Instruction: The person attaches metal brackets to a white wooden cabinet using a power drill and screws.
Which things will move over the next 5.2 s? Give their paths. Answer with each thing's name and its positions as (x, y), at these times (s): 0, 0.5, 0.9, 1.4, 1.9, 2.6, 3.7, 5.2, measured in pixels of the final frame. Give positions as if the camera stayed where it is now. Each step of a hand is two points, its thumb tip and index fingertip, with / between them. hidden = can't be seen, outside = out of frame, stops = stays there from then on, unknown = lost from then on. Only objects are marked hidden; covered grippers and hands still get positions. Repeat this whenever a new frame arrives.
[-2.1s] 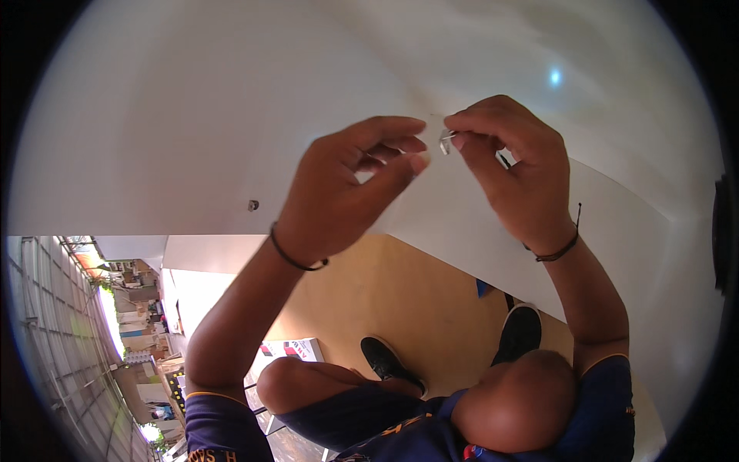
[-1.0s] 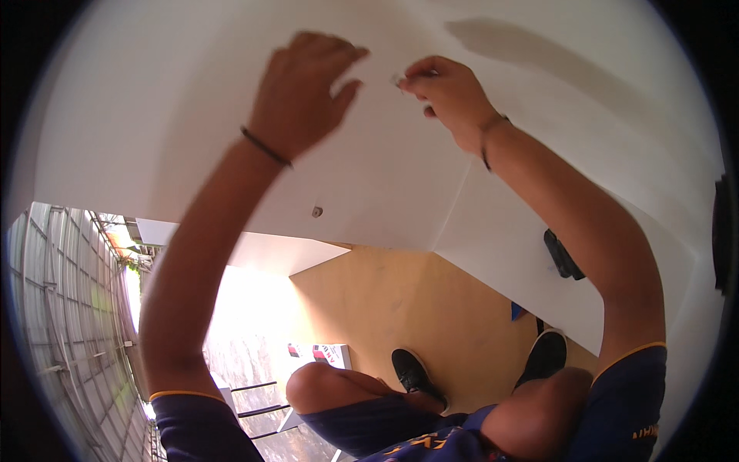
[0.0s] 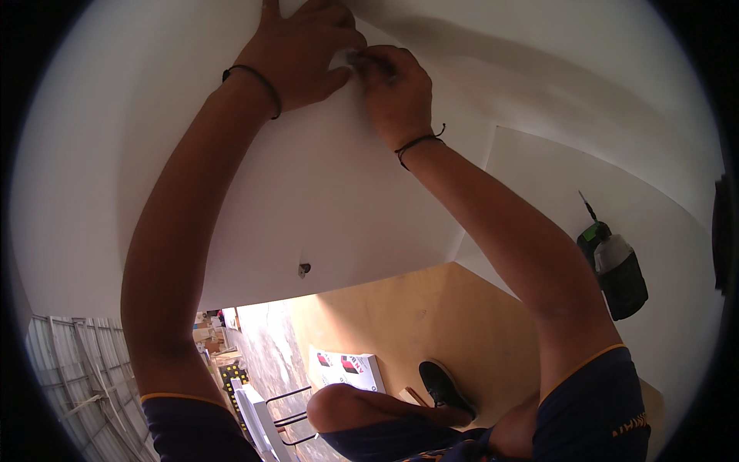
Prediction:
left hand: (340, 74)/(348, 50) (343, 68)/(348, 56) (341, 52)/(345, 51) (346, 59)/(354, 52) (351, 64)/(355, 50) (343, 56)/(352, 45) (341, 59)/(355, 48) (330, 47)/(342, 45)
right hand: (365, 61)/(361, 59) (361, 60)/(362, 64) (365, 79)/(356, 66) (361, 80)/(356, 64) (362, 81)/(357, 61) (353, 83)/(353, 63) (359, 82)/(353, 61) (362, 78)/(355, 60)

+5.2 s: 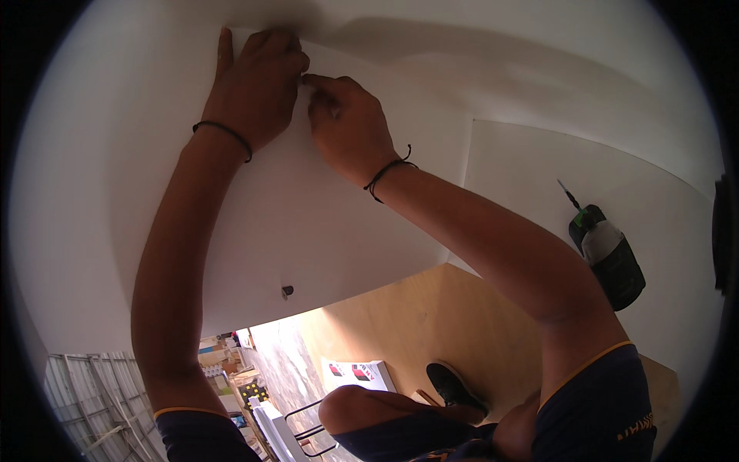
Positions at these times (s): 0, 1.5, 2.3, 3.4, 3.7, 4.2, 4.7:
left hand: (283, 74)/(295, 69) (285, 77)/(296, 63) (283, 75)/(294, 68) (287, 78)/(299, 67) (287, 78)/(299, 67) (287, 78)/(298, 67) (283, 104)/(297, 81)
right hand: (317, 99)/(310, 82) (316, 103)/(308, 78) (321, 105)/(308, 85) (320, 114)/(311, 86) (319, 117)/(308, 89) (321, 115)/(310, 88) (327, 119)/(311, 89)

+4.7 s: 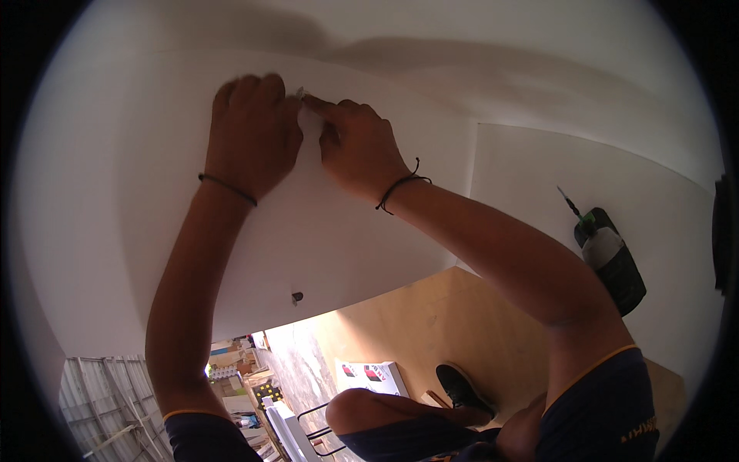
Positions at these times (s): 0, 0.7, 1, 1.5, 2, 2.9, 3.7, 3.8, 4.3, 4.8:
left hand: (285, 120)/(297, 97) (292, 137)/(299, 105) (291, 139)/(295, 108) (292, 137)/(296, 103) (292, 140)/(299, 101) (292, 138)/(298, 102) (292, 137)/(297, 102) (292, 137)/(297, 100) (294, 136)/(301, 96) (290, 130)/(300, 95)
right hand: (329, 133)/(312, 104) (332, 126)/(309, 104) (336, 121)/(311, 104) (331, 123)/(309, 101) (333, 125)/(309, 96) (332, 125)/(308, 96) (336, 123)/(310, 94) (336, 122)/(312, 93) (338, 88)/(325, 79) (666, 232)/(645, 181)

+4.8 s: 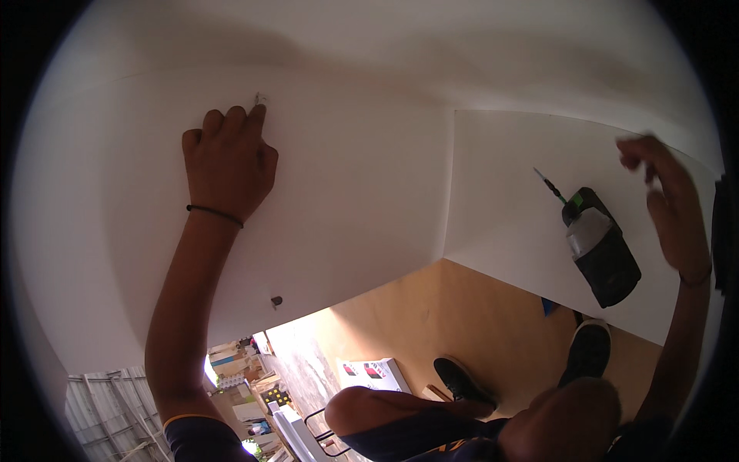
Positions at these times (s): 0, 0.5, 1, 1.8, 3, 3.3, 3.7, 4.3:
black and green cordless drill: (602, 253) (586, 235) (356, 60) (326, 67) stops
right hand: (655, 204)/(625, 152) (572, 234)/(571, 197) (403, 111)/(387, 69) (364, 114)/(364, 94) (360, 110)/(357, 91) (361, 111)/(357, 92) (357, 112)/(353, 92) (355, 109)/(350, 87)

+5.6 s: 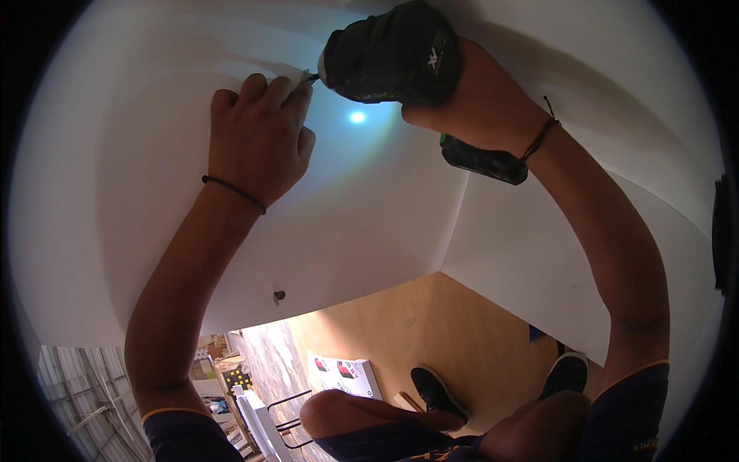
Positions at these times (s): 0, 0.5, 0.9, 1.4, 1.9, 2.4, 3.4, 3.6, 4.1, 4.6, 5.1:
black and green cordless drill: (390, 58) (391, 62) (393, 59) (484, 162) (533, 192) (420, 54) (395, 59) (394, 61) (422, 102) (481, 208) (483, 209)
left hand: (288, 124)/(306, 80) (286, 123)/(303, 82) (288, 122)/(307, 81) (286, 105)/(294, 74) (293, 100)/(300, 75) (290, 96)/(298, 71) (290, 93)/(301, 68) (292, 92)/(303, 67) (299, 88)/(293, 75) (303, 74)/(298, 70) (302, 82)/(305, 58)
right hand: (410, 110)/(410, 88) (413, 112)/(410, 80) (412, 114)/(411, 85) (482, 209)/(487, 163) (525, 234)/(533, 191) (427, 123)/(420, 111) (400, 117)/(405, 107) (409, 116)/(413, 107) (419, 155)/(430, 120) (481, 247)/(487, 213) (487, 247)/(490, 210)

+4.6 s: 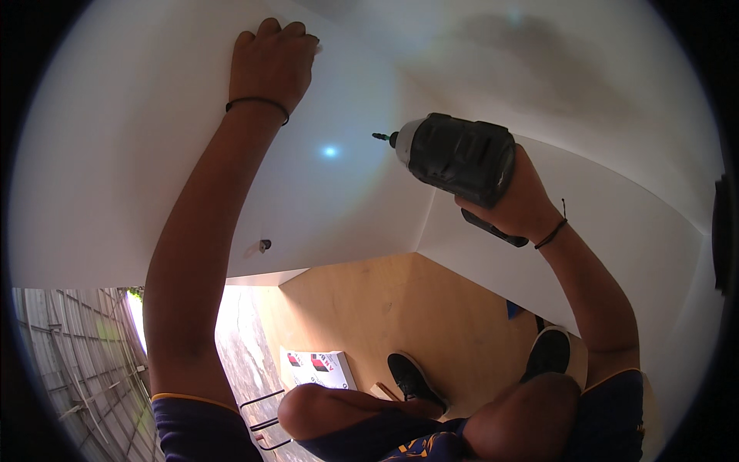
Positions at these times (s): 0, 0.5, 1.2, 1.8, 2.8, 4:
small metal bracket: (318, 49) (315, 50) (314, 49) hidden (320, 77) (320, 77)
black and green cordless drill: (456, 156) (454, 162) (451, 150) (508, 172) (532, 319) (594, 435)
left hand: (311, 49)/(306, 47) (309, 55)/(314, 37) (310, 48)/(308, 39) (268, 178)/(249, 127) (198, 230)/(186, 220) (201, 189)/(213, 178)
right hand: (458, 191)/(461, 161) (463, 192)/(464, 161) (463, 184)/(466, 152) (489, 223)/(492, 185) (513, 366)/(536, 336) (581, 452)/(590, 451)

